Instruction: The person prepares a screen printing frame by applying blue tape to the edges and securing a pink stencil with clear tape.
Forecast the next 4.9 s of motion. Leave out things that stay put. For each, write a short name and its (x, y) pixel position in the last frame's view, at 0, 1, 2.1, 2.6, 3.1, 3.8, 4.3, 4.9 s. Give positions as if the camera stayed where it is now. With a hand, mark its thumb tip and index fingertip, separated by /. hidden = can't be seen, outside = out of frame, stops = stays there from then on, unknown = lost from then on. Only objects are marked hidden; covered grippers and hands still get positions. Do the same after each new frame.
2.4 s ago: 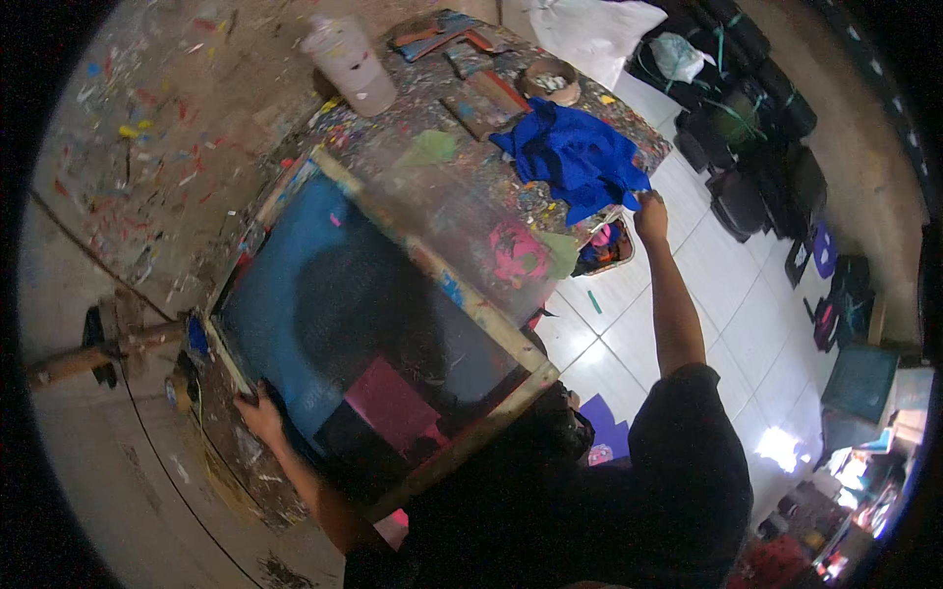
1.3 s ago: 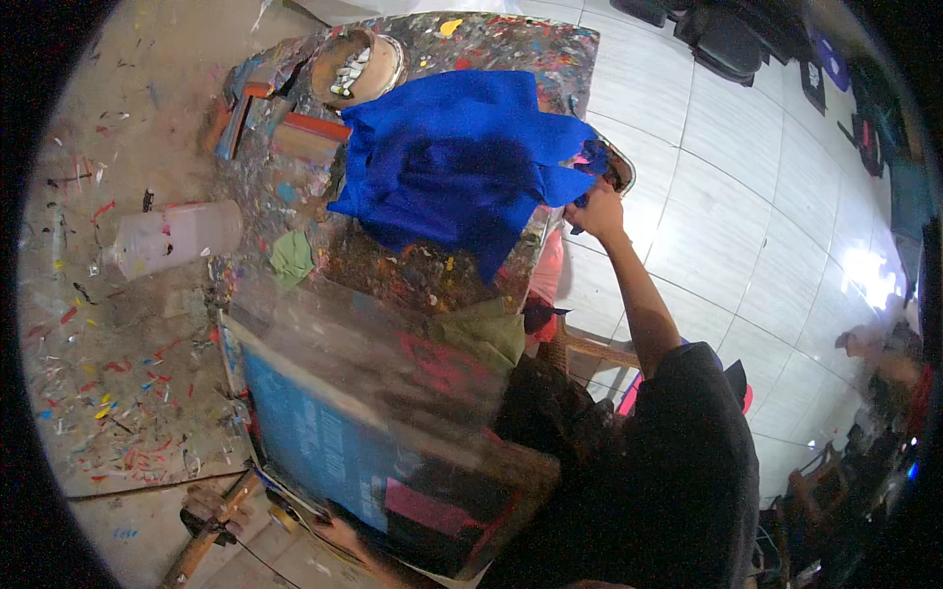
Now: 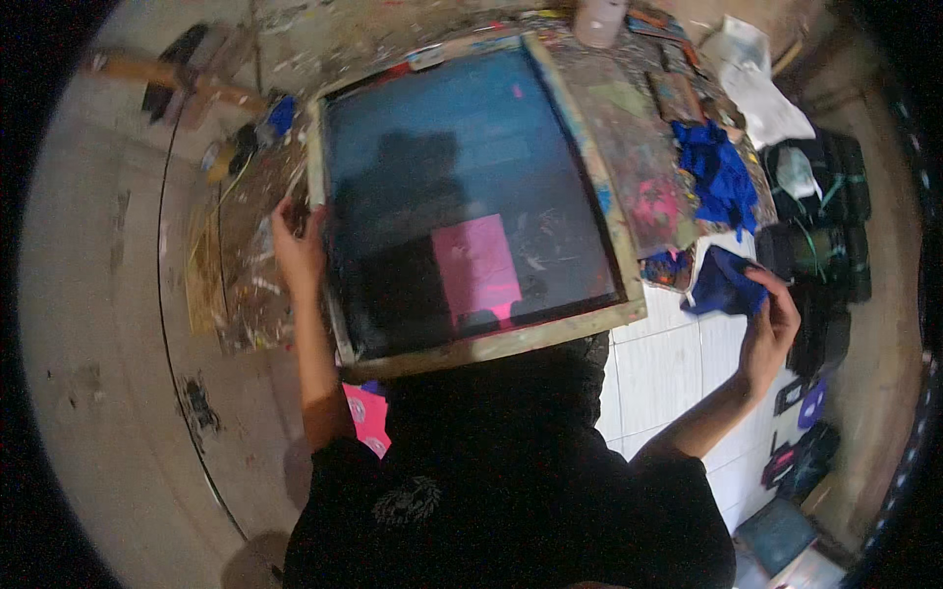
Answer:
small dark blue rag: (725, 284) (559, 296) (525, 304) (480, 318) (514, 311) (535, 306) (530, 309) (590, 289)
left hand: (312, 212)/(291, 204) (411, 385)/(377, 363) (402, 384)/(334, 344) (408, 379)/(321, 340) (410, 382)/(332, 349) (403, 380)/(322, 339) (405, 382)/(335, 343) (396, 387)/(329, 340)
right hand: (758, 292)/(750, 274) (559, 293)/(547, 288) (522, 315)/(509, 302) (486, 324)/(473, 318) (523, 322)/(508, 311) (547, 323)/(533, 317) (538, 323)/(518, 312) (587, 299)/(579, 283)

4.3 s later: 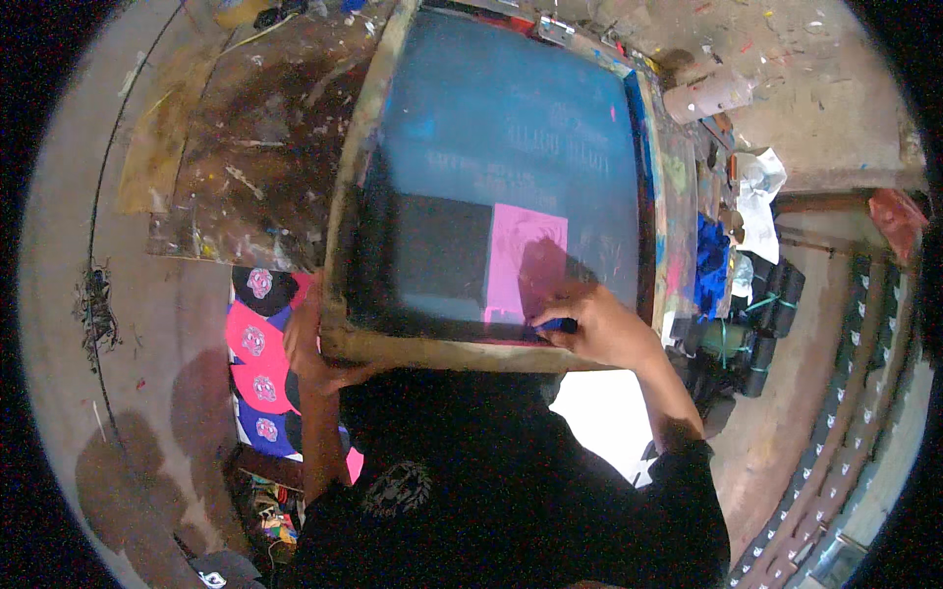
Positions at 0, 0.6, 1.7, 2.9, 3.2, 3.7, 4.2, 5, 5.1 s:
small dark blue rag: (553, 324) (608, 325) (581, 310) (583, 326) (583, 332) (554, 312) (543, 304) (525, 323) (556, 323)
left hand: (389, 358)/(319, 290) (381, 363)/(310, 283) (372, 369)/(300, 293) (347, 354)/(289, 303) (347, 358)/(291, 304) (366, 350)/(297, 285) (357, 327)/(309, 281) (382, 367)/(316, 291) (383, 367)/(313, 294)
right hand: (554, 339)/(541, 323) (602, 332)/(601, 316) (576, 313)/(579, 300) (585, 329)/(578, 318) (582, 333)/(576, 322) (559, 324)/(553, 310) (542, 313)/(538, 300) (519, 334)/(511, 317) (550, 333)/(542, 314)

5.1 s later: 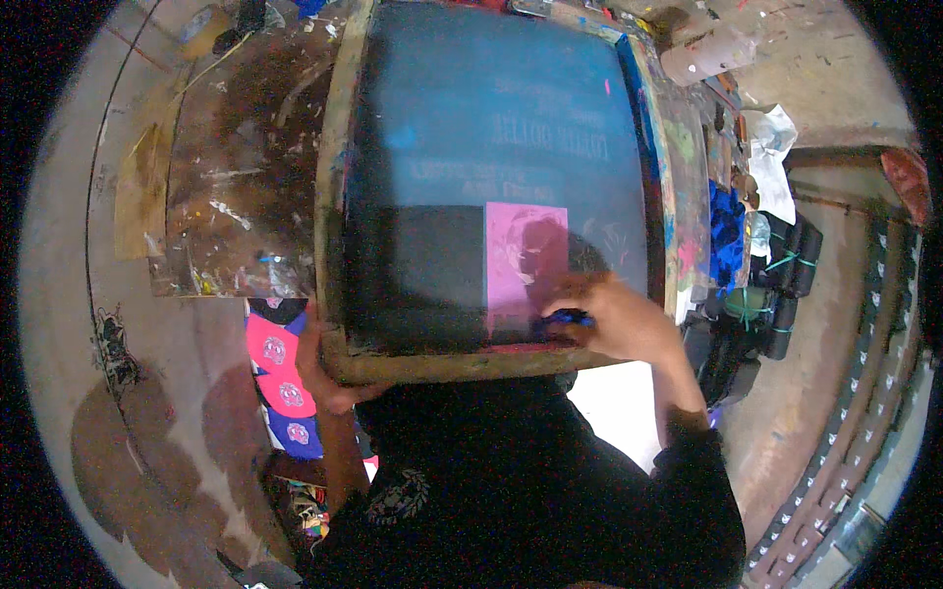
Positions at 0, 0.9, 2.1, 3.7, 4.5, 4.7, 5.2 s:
small dark blue rag: (564, 320) (563, 320) (503, 325) (682, 336) (636, 278) stops
left hand: (394, 376)/(314, 316) (375, 389)/(319, 318) (395, 381)/(325, 328) (374, 362)/(301, 317) (313, 291)/(270, 248) (278, 234)/(254, 204) (281, 215)/(254, 183)
right hand: (559, 330)/(549, 311) (566, 341)/(557, 332) (506, 352)/(497, 341) (672, 338)/(678, 323) (525, 330)/(520, 332) (493, 339)/(488, 341) (503, 363)/(497, 367)

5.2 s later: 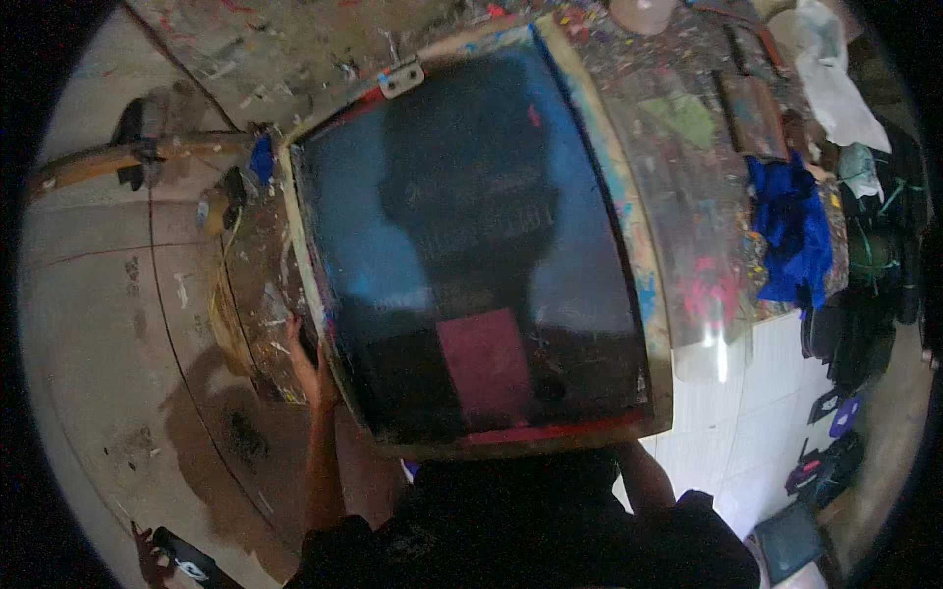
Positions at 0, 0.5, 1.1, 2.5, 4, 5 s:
wooden screen printing frame: (471, 250) (471, 250) (471, 250) (462, 254) (500, 223) (499, 207)
left hand: (320, 339)/(298, 317) (323, 336)/(301, 316) (317, 314)/(299, 301) (330, 326)/(321, 311) (340, 149)/(298, 137) (344, 140)/(302, 128)
right hand: (594, 401)/(589, 405) (623, 375)/(619, 380) (673, 341)/(662, 346) (674, 384)/(682, 388) (411, 25)/(420, 34) (422, 7)/(438, 8)

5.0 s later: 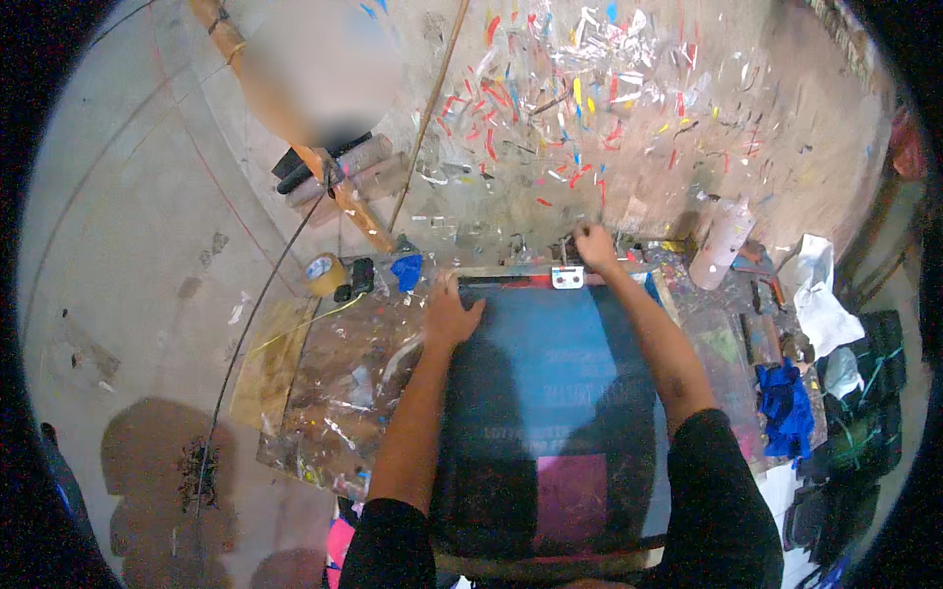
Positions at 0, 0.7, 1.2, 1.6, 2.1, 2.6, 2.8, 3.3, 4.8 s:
left hand: (487, 300)/(456, 270) (489, 303)/(460, 270) (488, 303)/(457, 270) (489, 305)/(458, 273) (482, 306)/(450, 273) (491, 301)/(463, 268) (460, 317)/(435, 282) (446, 360)/(433, 317) (432, 358)/(423, 317)
right hand: (578, 231)/(583, 237) (567, 247)/(580, 255) (559, 246)/(580, 255) (562, 244)/(581, 252) (558, 243)/(573, 254) (570, 245)/(588, 251) (599, 303)/(612, 287) (698, 530)/(690, 541) (687, 531)/(679, 536)

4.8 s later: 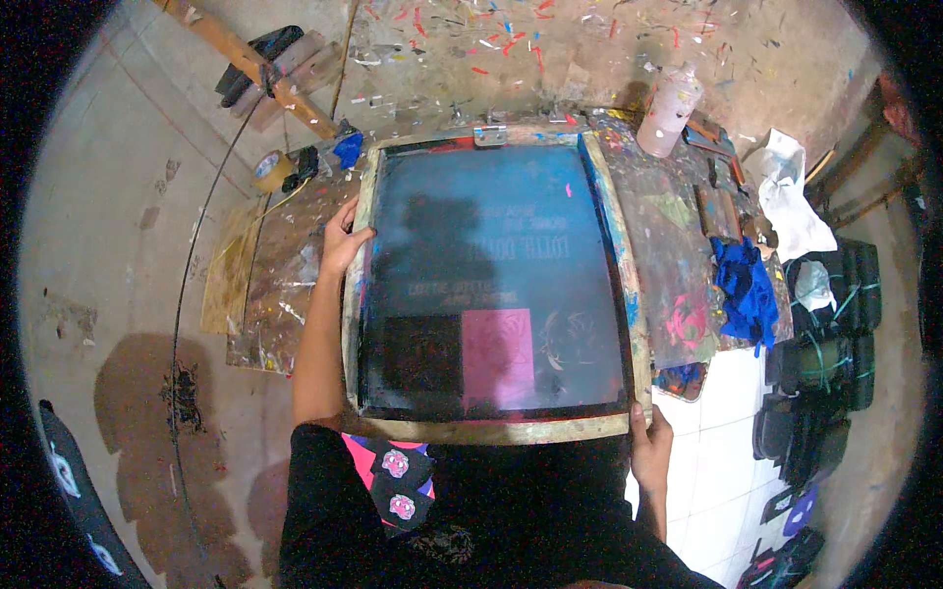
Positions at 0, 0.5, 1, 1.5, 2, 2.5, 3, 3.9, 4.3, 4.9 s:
wooden screen printing frame: (494, 280) (494, 279) (494, 274) (503, 278) (498, 281) (499, 286) (499, 290) (530, 290) (506, 288) (505, 289)
left hand: (371, 232)/(359, 194) (369, 233)/(358, 196) (378, 219)/(363, 184) (483, 153)/(483, 128) (498, 150)/(493, 126) (501, 151)/(499, 127) (501, 152)/(495, 131) (518, 146)/(513, 126) (511, 150)/(505, 129) (509, 150)/(504, 133)
right hand: (639, 405)/(633, 412) (633, 407)/(631, 409) (635, 414)/(644, 418) (544, 153)/(562, 164) (496, 121)/(514, 126) (500, 108)/(512, 118) (501, 56)/(503, 73) (518, 117)/(527, 116) (498, 107)/(512, 107) (496, 107)/(519, 111)

